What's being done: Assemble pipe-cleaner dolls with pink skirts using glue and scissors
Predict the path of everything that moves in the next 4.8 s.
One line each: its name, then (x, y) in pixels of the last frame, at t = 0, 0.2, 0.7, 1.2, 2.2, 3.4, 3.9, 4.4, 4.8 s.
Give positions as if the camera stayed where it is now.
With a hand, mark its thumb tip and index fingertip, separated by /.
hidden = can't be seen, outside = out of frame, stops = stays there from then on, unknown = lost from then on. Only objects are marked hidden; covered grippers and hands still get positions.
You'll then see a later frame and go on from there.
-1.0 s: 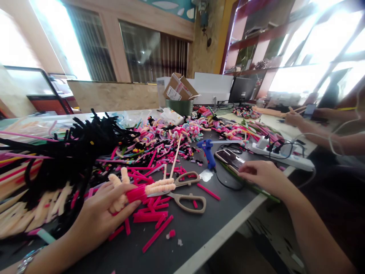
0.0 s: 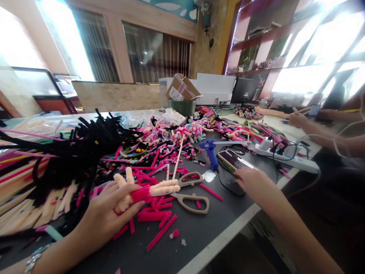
right hand: (240, 178)/(235, 180) (238, 175)/(231, 176) (257, 163)/(250, 162) (262, 168)/(259, 169) (255, 157)/(253, 166) (259, 154)/(256, 170) (256, 157)/(254, 172) (249, 159)/(242, 167) (250, 159)/(244, 165)

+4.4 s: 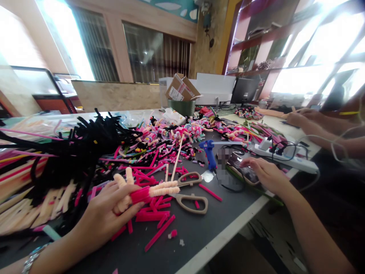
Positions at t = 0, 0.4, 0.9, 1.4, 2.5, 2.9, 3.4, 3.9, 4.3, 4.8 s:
peach pipe-cleaner doll with pink skirt: (140, 195) (140, 195) (140, 196) (142, 200) (135, 194) (141, 208) (143, 210) (145, 210) (144, 210) (142, 213)
left hand: (141, 203)/(140, 188) (141, 204)/(140, 189) (140, 205)/(141, 190) (137, 203)/(142, 193) (128, 200)/(136, 189) (128, 214)/(140, 209) (137, 220)/(146, 199) (142, 222)/(150, 204) (139, 217)/(146, 206) (137, 219)/(141, 210)
right hand: (249, 160)/(241, 167) (249, 159)/(243, 165) (262, 156)/(253, 161) (191, 202)/(186, 190) (148, 211)/(150, 179) (146, 217)/(146, 196) (152, 212)/(151, 203) (151, 214)/(150, 205) (150, 214)/(150, 209) (150, 217)/(148, 205)

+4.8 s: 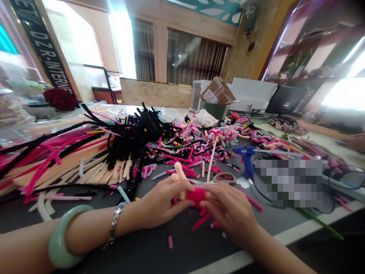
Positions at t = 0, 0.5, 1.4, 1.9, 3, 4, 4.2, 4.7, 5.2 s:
left hand: (190, 200)/(193, 193) (188, 200)/(193, 193) (186, 196)/(193, 192) (189, 204)/(192, 192) (181, 197)/(192, 191) (184, 196)/(190, 185) (184, 196)/(191, 184) (183, 194)/(192, 183) (181, 193)/(193, 182)
right hand: (203, 201)/(202, 190) (201, 201)/(201, 192) (204, 201)/(206, 202) (202, 201)/(205, 202) (203, 202)/(206, 204) (204, 200)/(204, 195) (206, 196)/(204, 194) (206, 199)/(201, 190) (205, 199)/(201, 191)

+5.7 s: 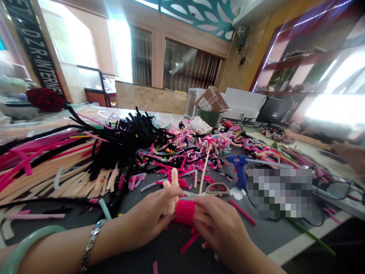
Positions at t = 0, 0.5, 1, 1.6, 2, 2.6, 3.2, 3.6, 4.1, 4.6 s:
peach pipe-cleaner doll with pink skirt: (185, 212) (185, 211) (189, 206) (186, 189) (168, 179) (167, 184) (171, 186) (176, 188) (181, 187) (174, 193)
light pink pipe cleaner: hidden hidden (87, 134) (87, 134) (87, 134) (93, 141) (105, 144) (118, 143) (159, 137) hidden
left hand: (170, 208)/(183, 197) (169, 207)/(183, 199) (175, 211)/(182, 184) (175, 185)/(167, 188) (160, 169)/(159, 171) (162, 172)/(162, 172) (166, 175)/(166, 175) (172, 184)/(170, 176) (172, 184)/(168, 168) (169, 170)/(166, 179)
right hand: (197, 215)/(193, 206) (198, 214)/(194, 208) (199, 211)/(194, 203) (189, 202)/(191, 205) (179, 181)/(184, 187) (138, 154)/(139, 148) (149, 139)/(149, 133) (166, 121)/(164, 126) (215, 159)/(211, 156) (195, 203)/(186, 208)

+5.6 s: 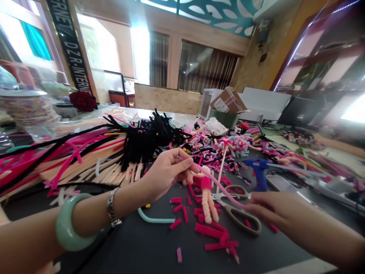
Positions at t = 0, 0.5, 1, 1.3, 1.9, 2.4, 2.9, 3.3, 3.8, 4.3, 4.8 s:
light pink pipe cleaner: (220, 185) (221, 176) (207, 186) (208, 187) (210, 188) (209, 197) (209, 193) (217, 178) (222, 169) (210, 175) (212, 177)
left hand: (197, 159)/(190, 164) (195, 166)/(187, 167) (204, 191)/(204, 181) (205, 193)/(206, 182) (201, 181)/(198, 191) (203, 192)/(198, 198) (203, 192)/(201, 194) (198, 179)/(198, 170) (200, 184)/(197, 173) (203, 187)/(199, 181) (206, 194)/(201, 188)
right hand: (243, 204)/(259, 223) (235, 199)/(243, 216) (223, 199)/(228, 214) (224, 199)/(227, 215) (223, 206)/(247, 237) (217, 214)/(235, 234) (218, 207)/(222, 224) (229, 193)/(225, 204) (219, 181)/(227, 193) (219, 184)/(216, 189) (220, 185)/(221, 195)

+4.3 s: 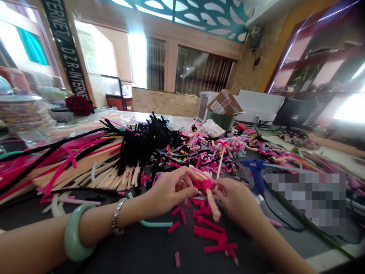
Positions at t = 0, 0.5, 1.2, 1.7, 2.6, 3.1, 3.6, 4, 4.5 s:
peach pipe-cleaner doll with pink skirt: (208, 185) (208, 185) (208, 185) (208, 185) (208, 185) (206, 186) (210, 169) (201, 170) (199, 182)
light pink pipe cleaner: (206, 177) (209, 175) (207, 185) (218, 172) (216, 175) (208, 191) (223, 172) (229, 173) (222, 178)
left hand: (201, 189)/(196, 183) (203, 196)/(198, 190) (200, 194)/(196, 194) (199, 193)/(196, 193) (199, 195)/(196, 195) (198, 195)/(198, 195) (198, 200)/(197, 201) (200, 189)/(199, 182) (196, 178)/(192, 179)
right hand: (217, 186)/(214, 191) (217, 187)/(219, 196) (216, 186)/(210, 190) (219, 179)/(220, 185) (215, 183)/(224, 194) (205, 201)/(211, 199) (219, 178)/(217, 186) (212, 186)/(208, 181) (209, 189)/(205, 193)

